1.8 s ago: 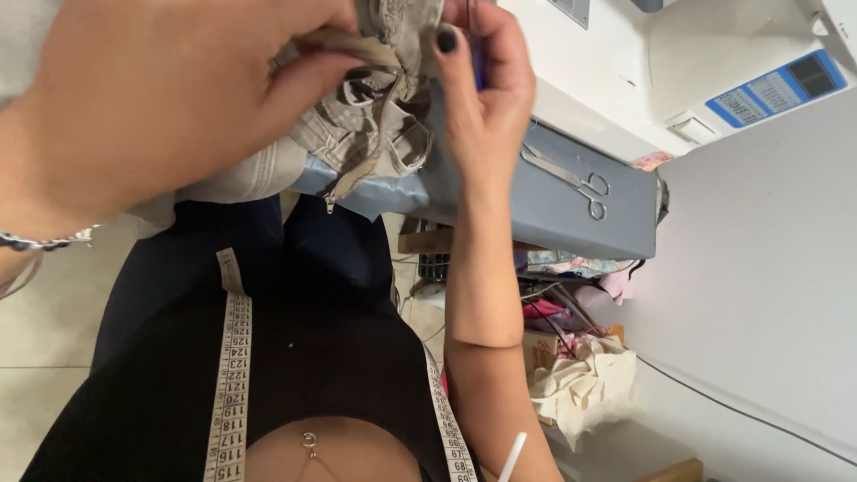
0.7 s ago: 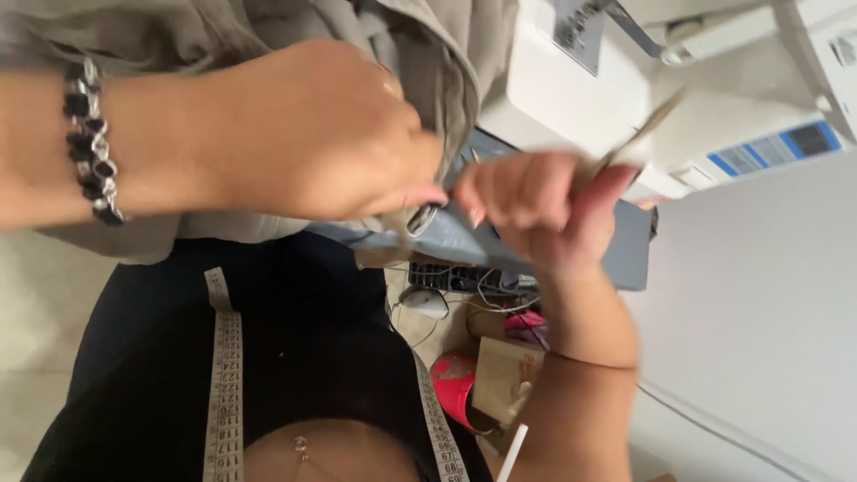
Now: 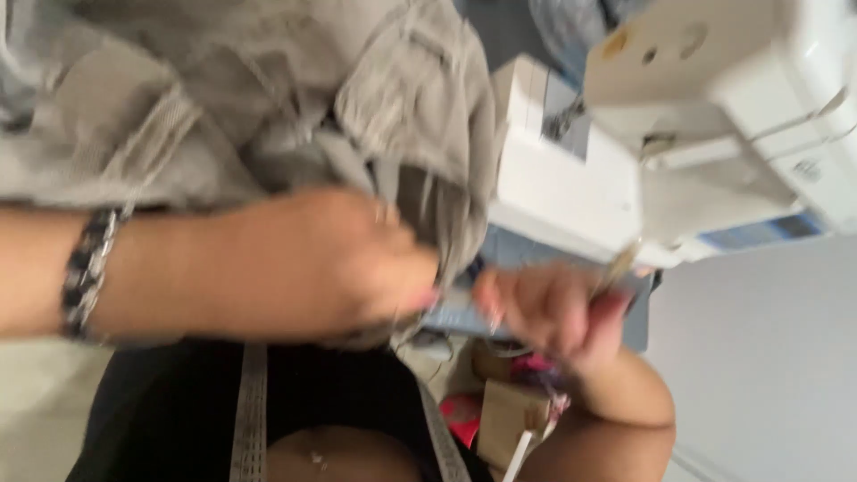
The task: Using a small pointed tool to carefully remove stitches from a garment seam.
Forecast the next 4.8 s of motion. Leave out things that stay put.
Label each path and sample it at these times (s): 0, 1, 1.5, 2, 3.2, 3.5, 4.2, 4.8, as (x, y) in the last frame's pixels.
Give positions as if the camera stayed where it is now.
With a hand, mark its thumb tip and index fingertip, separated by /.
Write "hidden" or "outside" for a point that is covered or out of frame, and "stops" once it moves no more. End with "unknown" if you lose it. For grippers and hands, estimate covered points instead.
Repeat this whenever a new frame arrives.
beige trousers with zipper: (268, 120) (266, 301) (291, 285) (315, 248) (267, 247) (265, 235) (257, 189) (259, 184)
blue-handled thread snips: hidden hidden hidden hidden (492, 265) (491, 301) (463, 270) (460, 266)
left hand: (424, 304)/(377, 298) (446, 225)/(456, 215) (433, 215)/(449, 213) (461, 193)/(448, 189) (437, 204)/(412, 221) (437, 217)/(411, 227) (439, 222)/(437, 229) (440, 227)/(436, 228)
right hand: (622, 304)/(564, 359) (502, 248)/(496, 241) (505, 245)/(494, 237) (511, 220)/(496, 210) (499, 277)/(502, 271) (477, 302)/(484, 282) (472, 278)/(439, 279) (469, 273)/(439, 286)

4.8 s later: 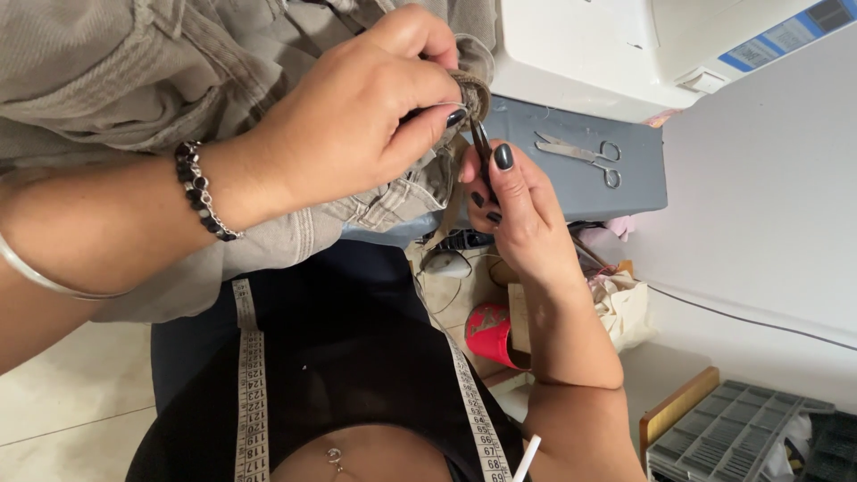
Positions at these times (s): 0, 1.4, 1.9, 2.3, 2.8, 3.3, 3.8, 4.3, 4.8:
beige trousers with zipper: (228, 107) (244, 104) (242, 105) (246, 107) (249, 103) (259, 122) (293, 218) (237, 188) (222, 243)
blue-handled thread snips: (482, 150) (479, 138) (486, 142) (524, 146) (539, 190) (561, 257) stops
left hand: (450, 106)/(445, 111) (430, 112)/(439, 119) (434, 115)/(448, 116) (445, 120)/(433, 114) (441, 113)/(421, 120) (463, 109)/(435, 108) (413, 93)/(418, 108) (399, 231)/(308, 266) (375, 176)/(344, 215)
right hand: (497, 151)/(464, 180) (485, 139)/(476, 183) (485, 143)/(487, 183) (504, 152)/(516, 128) (513, 92)/(506, 88) (562, 100)/(553, 93) (431, 244)/(427, 231) (420, 159)/(424, 162) (453, 169)/(449, 167)

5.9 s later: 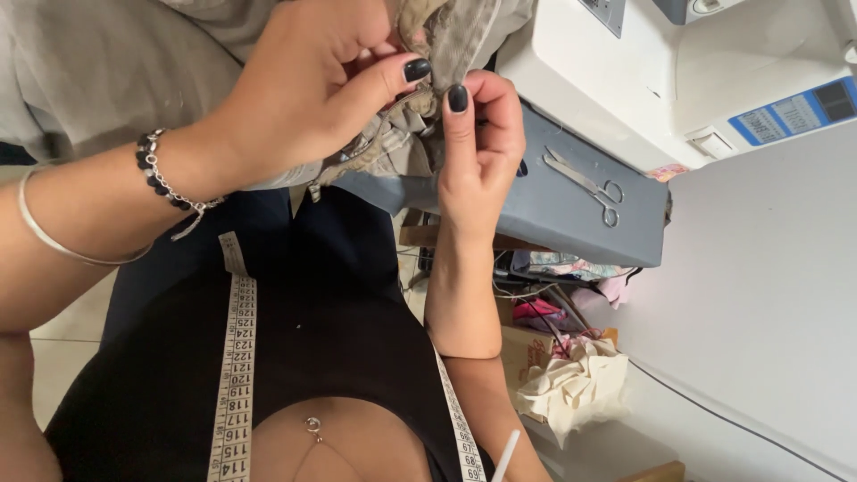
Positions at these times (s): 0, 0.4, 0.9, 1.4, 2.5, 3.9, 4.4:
beige trousers with zipper: (214, 80) (225, 68) (216, 53) (234, 61) (262, 85) (248, 84) (248, 85)
blue-handled thread snips: (521, 167) (521, 167) (521, 167) (521, 167) (521, 167) (459, 130) (459, 128)
left hand: (415, 58)/(354, 79) (423, 55)/(371, 86) (419, 57)/(372, 74) (442, 69)/(395, 85) (443, 106)/(431, 113) (431, 125)/(393, 127) (434, 125)/(419, 117)
right hand: (462, 95)/(459, 91) (469, 77)/(481, 75) (458, 70)/(472, 64) (480, 82)/(481, 70) (504, 105)/(494, 94) (458, 163)/(441, 170) (458, 160)/(445, 168)

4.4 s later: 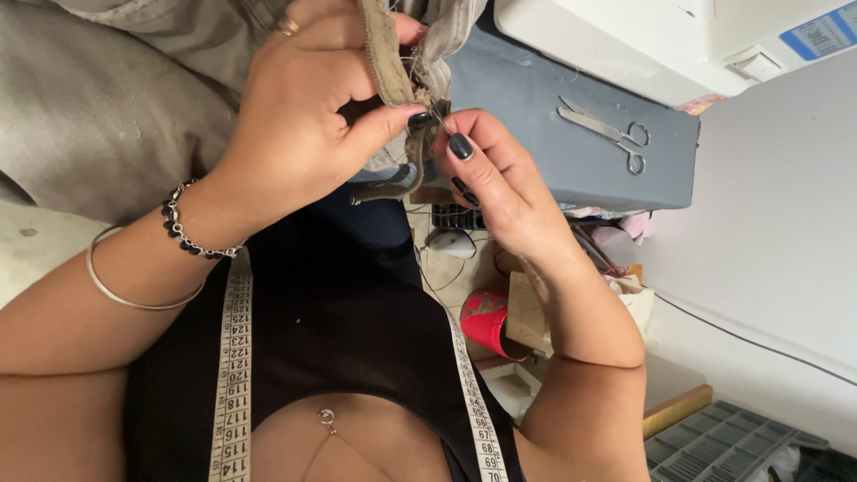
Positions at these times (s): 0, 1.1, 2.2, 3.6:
beige trousers with zipper: (194, 94) (211, 90) (210, 92) (246, 113)
blue-handled thread snips: (446, 133) (444, 120) (442, 117) (546, 76)
left hand: (421, 104)/(402, 97) (417, 100)/(419, 92) (411, 94)/(415, 90) (428, 126)/(403, 139)
right hand: (454, 144)/(440, 151) (447, 123)/(439, 143) (443, 119)/(441, 145) (486, 53)/(491, 35)

